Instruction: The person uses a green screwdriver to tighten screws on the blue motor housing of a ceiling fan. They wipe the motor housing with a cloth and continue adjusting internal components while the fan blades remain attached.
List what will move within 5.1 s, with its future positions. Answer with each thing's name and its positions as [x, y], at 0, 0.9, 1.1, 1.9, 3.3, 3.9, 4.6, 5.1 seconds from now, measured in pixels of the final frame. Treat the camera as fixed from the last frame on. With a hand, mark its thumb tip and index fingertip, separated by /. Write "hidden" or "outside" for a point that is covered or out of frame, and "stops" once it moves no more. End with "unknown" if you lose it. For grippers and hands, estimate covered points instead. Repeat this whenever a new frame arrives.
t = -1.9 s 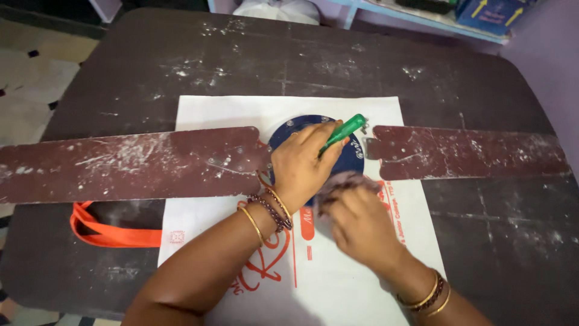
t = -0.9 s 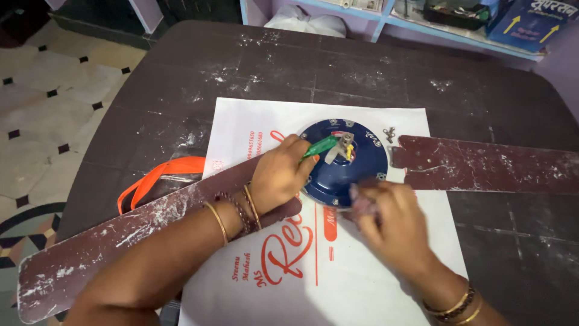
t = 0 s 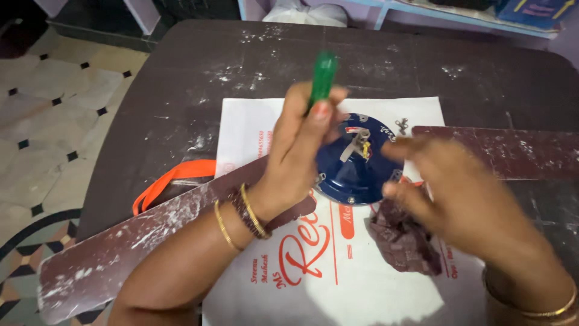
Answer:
green screwdriver: [320, 89] [358, 148] [359, 145] [360, 148] [350, 161] [350, 160] [322, 158] [344, 164]
left hand: [320, 108]/[340, 101] [347, 167]/[351, 157] [347, 165]/[351, 160] [347, 169]/[343, 163] [341, 178]/[343, 163] [341, 175]/[335, 162] [331, 170]/[334, 153] [338, 172]/[344, 171]
right hand: [391, 193]/[392, 153] [340, 158]/[344, 133] [339, 158]/[344, 135] [338, 159]/[352, 141] [340, 168]/[347, 144] [330, 166]/[339, 145] [335, 120]/[337, 158] [353, 117]/[361, 157]

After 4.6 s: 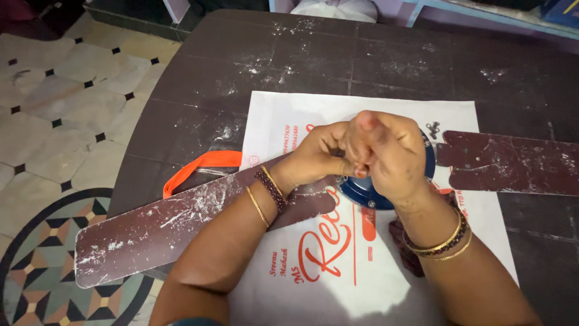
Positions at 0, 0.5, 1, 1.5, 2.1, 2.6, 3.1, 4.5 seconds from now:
green screwdriver: [353, 156] [374, 165] [369, 160] [365, 155] [361, 149] [354, 155] [363, 144] [361, 155]
left hand: [359, 169]/[364, 152] [364, 173]/[370, 172] [361, 176]/[365, 172] [354, 165]/[360, 162] [352, 166]/[350, 158] [355, 172]/[346, 158] [351, 162]/[354, 156] [356, 173]/[345, 168]
right hand: [376, 119]/[371, 158] [394, 117]/[397, 158] [383, 133]/[375, 166] [365, 119]/[381, 118] [355, 130]/[363, 96] [370, 146]/[354, 135] [351, 157]/[356, 135] [379, 149]/[371, 126]

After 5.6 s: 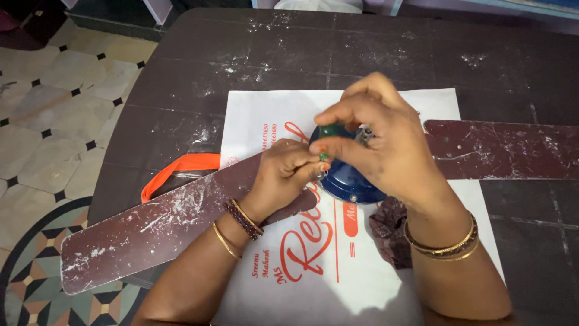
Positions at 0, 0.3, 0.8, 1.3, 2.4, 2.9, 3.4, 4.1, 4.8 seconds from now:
green screwdriver: [326, 145] [326, 148] [332, 142] [323, 149] [322, 145] [329, 143] [332, 143] [327, 149] [267, 101]
left hand: [327, 168]/[323, 163] [327, 169]/[317, 163] [326, 165]/[324, 161] [327, 170]/[311, 162] [328, 171]/[315, 161] [330, 168]/[316, 161] [330, 169]/[315, 164] [329, 173]/[321, 164] [293, 132]/[291, 131]
right hand: [317, 145]/[323, 118] [326, 150]/[321, 130] [317, 147]/[326, 124] [326, 155]/[318, 128] [325, 146]/[316, 116] [326, 142]/[321, 118] [324, 150]/[324, 123] [334, 141]/[315, 122] [323, 161]/[318, 153]

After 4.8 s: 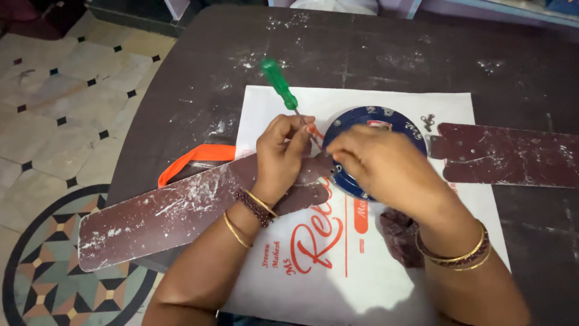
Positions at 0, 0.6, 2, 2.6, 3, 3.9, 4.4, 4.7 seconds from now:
green screwdriver: [286, 96] [309, 80] [359, 115] [316, 113] [316, 118] [324, 117] [328, 115] [330, 118]
left hand: [309, 128]/[308, 127] [306, 128]/[313, 126] [345, 155]/[344, 158] [326, 139]/[330, 130] [326, 142]/[327, 134] [330, 139]/[329, 135] stops
right hand: [339, 157]/[334, 149] [334, 212]/[321, 198] [454, 124]/[444, 110] [460, 105]/[457, 97] [348, 114]/[341, 79] [336, 118]/[324, 82] [336, 118]/[323, 83] [335, 114]/[323, 87]

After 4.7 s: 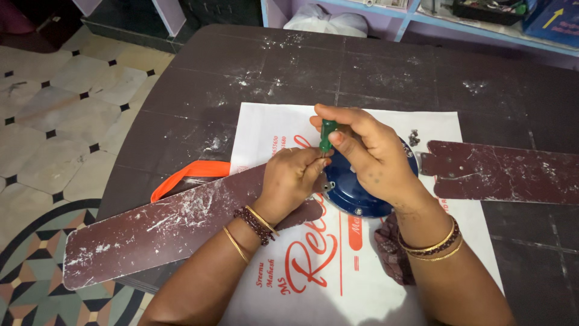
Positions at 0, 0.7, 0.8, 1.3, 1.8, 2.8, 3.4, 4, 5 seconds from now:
left hand: [327, 160]/[328, 156] [323, 162]/[323, 140] [322, 157]/[328, 142] [322, 157]/[323, 154] [326, 159]/[324, 154] [327, 160]/[326, 156] [324, 161]/[325, 157] stops
right hand: [332, 136]/[320, 110] [324, 135]/[326, 116] [329, 134]/[326, 112] [319, 146]/[336, 116] [331, 137]/[332, 114] [325, 145]/[333, 124] [333, 138]/[340, 113] [329, 146]/[336, 115] [324, 148]/[341, 120]

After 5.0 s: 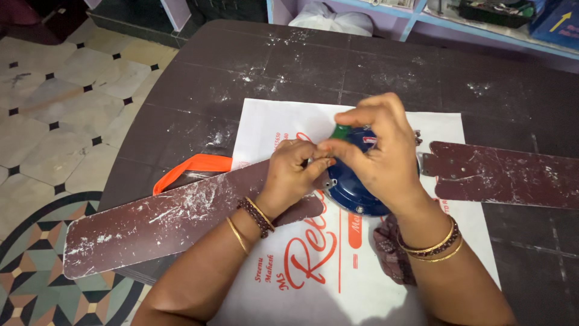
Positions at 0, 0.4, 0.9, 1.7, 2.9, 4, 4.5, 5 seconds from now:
green screwdriver: [337, 137] [335, 136] [339, 137] [333, 134] [341, 139] [334, 144] [329, 134] [316, 99]
left hand: [328, 161]/[326, 158] [330, 161]/[328, 157] [333, 163]/[332, 155] [328, 160]/[324, 158] [331, 164]/[329, 161] [329, 162]/[327, 158] [321, 154]/[321, 152] [305, 132]/[305, 144]
right hand: [327, 145]/[344, 117] [343, 134]/[349, 111] [339, 138]/[350, 113] [329, 141]/[342, 119] [328, 144]/[346, 119] [339, 142]/[331, 121] [340, 147]/[337, 112] [348, 153]/[344, 132]

